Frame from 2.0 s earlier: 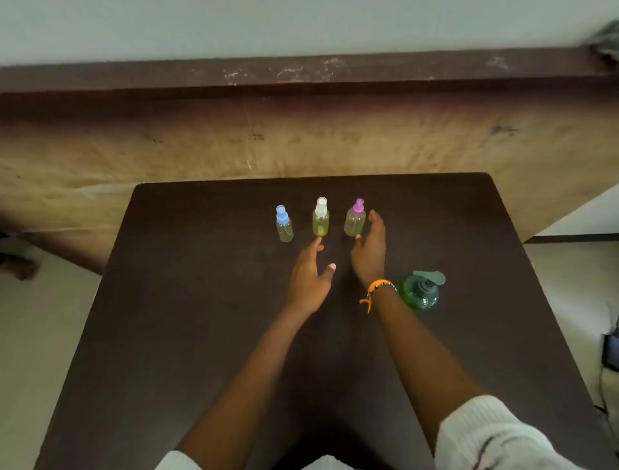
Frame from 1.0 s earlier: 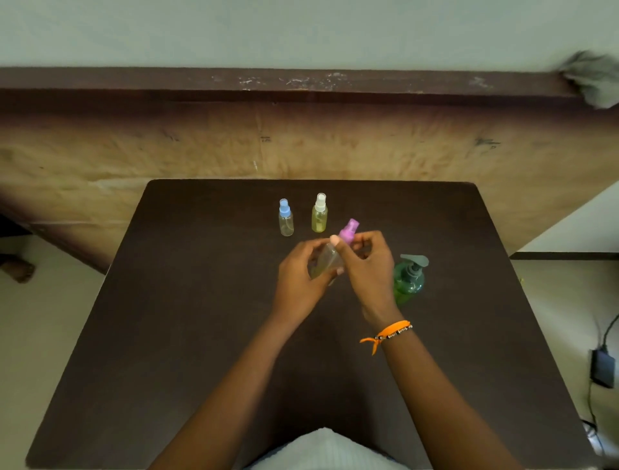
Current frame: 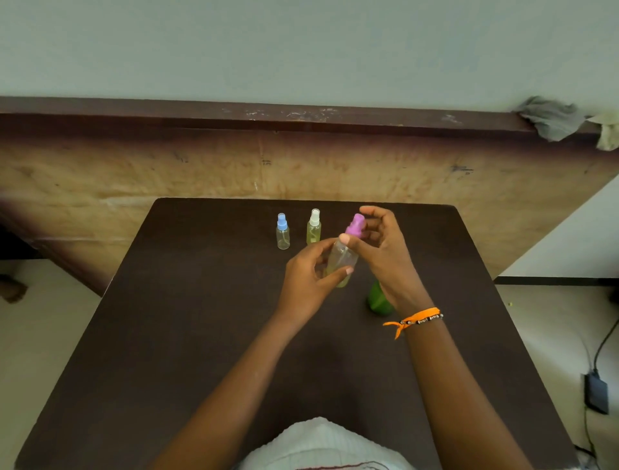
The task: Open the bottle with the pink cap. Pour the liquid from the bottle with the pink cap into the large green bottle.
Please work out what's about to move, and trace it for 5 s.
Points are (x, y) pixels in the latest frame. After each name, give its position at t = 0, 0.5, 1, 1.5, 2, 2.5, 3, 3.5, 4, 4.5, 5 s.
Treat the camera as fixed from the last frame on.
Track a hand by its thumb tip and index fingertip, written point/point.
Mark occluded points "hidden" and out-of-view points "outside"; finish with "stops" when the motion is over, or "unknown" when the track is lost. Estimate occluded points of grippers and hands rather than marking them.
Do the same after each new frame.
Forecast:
small clear plastic bottle: (341, 261) (342, 262) (340, 261) (337, 268) (349, 277) (354, 291) (357, 291) (359, 280) (365, 271) (374, 269) (375, 267)
pink spray cap with tube: (356, 226) (356, 228) (359, 223) (393, 209) (443, 231) (405, 305) (403, 305) (412, 298) (412, 298) hidden hidden
left hand: (350, 267)/(343, 237) (351, 269)/(345, 238) (349, 272)/(340, 240) (339, 281)/(342, 248) (347, 290)/(351, 260) (353, 302)/(357, 274) (356, 302)/(359, 274) (360, 292)/(362, 266) (364, 285)/(366, 257) (367, 282)/(375, 254) (367, 280)/(376, 254)
right hand: (340, 239)/(358, 209) (341, 238)/(355, 209) (353, 239)/(361, 211) (387, 221)/(398, 195) (438, 235)/(441, 221) (400, 312)/(410, 310) (396, 319)/(409, 307) (427, 245)/(417, 247) (401, 236)/(385, 255) (401, 234)/(389, 254) (398, 236)/(383, 257)

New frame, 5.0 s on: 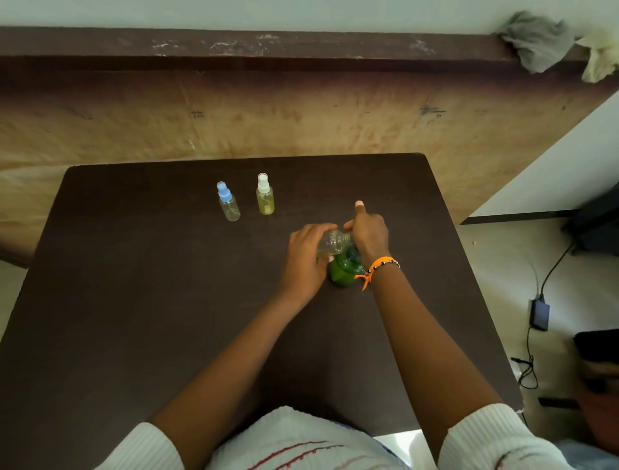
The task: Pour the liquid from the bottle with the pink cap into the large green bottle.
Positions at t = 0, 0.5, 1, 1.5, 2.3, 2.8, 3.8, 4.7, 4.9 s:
right hand: (359, 201)/(344, 225) (354, 202)/(339, 228) (347, 208)/(336, 232) (346, 213)/(335, 232) (352, 215)/(342, 229) stops

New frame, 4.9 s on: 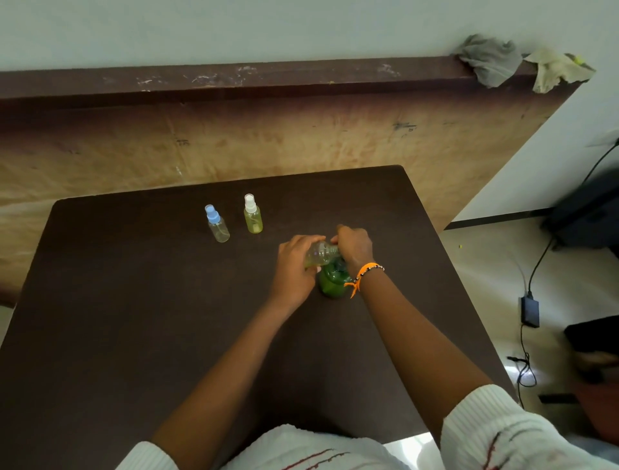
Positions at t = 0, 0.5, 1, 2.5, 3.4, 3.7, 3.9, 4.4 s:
small clear plastic bottle: (320, 255) (321, 254) (320, 254) (312, 269) stops
left hand: (315, 269)/(322, 240) (315, 269)/(323, 240) (316, 270)/(322, 241) (310, 286)/(315, 256) stops
right hand: (336, 229)/(325, 242) (338, 230)/(328, 242) (340, 227)/(333, 241) (330, 242)/(327, 252) (329, 242)/(327, 252) (327, 241)/(325, 251) (321, 241)/(318, 252) (321, 241)/(317, 253)

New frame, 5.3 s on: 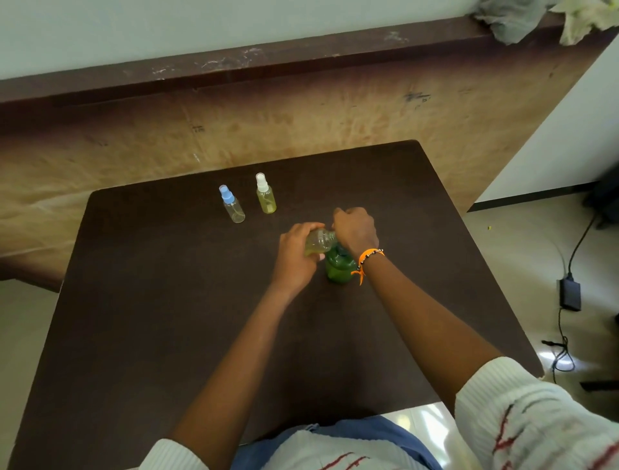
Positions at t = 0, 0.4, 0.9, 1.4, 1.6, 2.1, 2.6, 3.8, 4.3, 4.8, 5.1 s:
right hand: (339, 213)/(333, 226) (330, 206)/(330, 224) (323, 207)/(322, 229) (330, 211)/(327, 224) (324, 216)/(322, 232) (334, 212)/(333, 223) (335, 210)/(336, 221) (336, 215)/(331, 223) (325, 217)/(323, 231) (329, 213)/(326, 227) (333, 213)/(326, 227)

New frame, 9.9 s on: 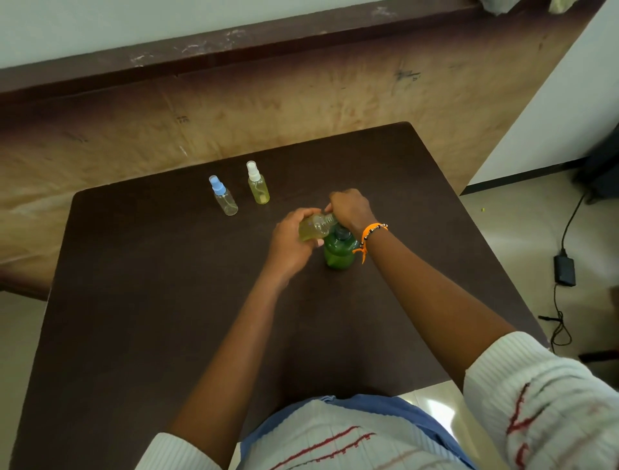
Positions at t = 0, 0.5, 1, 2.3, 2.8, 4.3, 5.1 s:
right hand: (329, 199)/(324, 209) (333, 196)/(329, 208) (329, 196)/(328, 210) (335, 195)/(341, 203) (329, 197)/(329, 207) stops

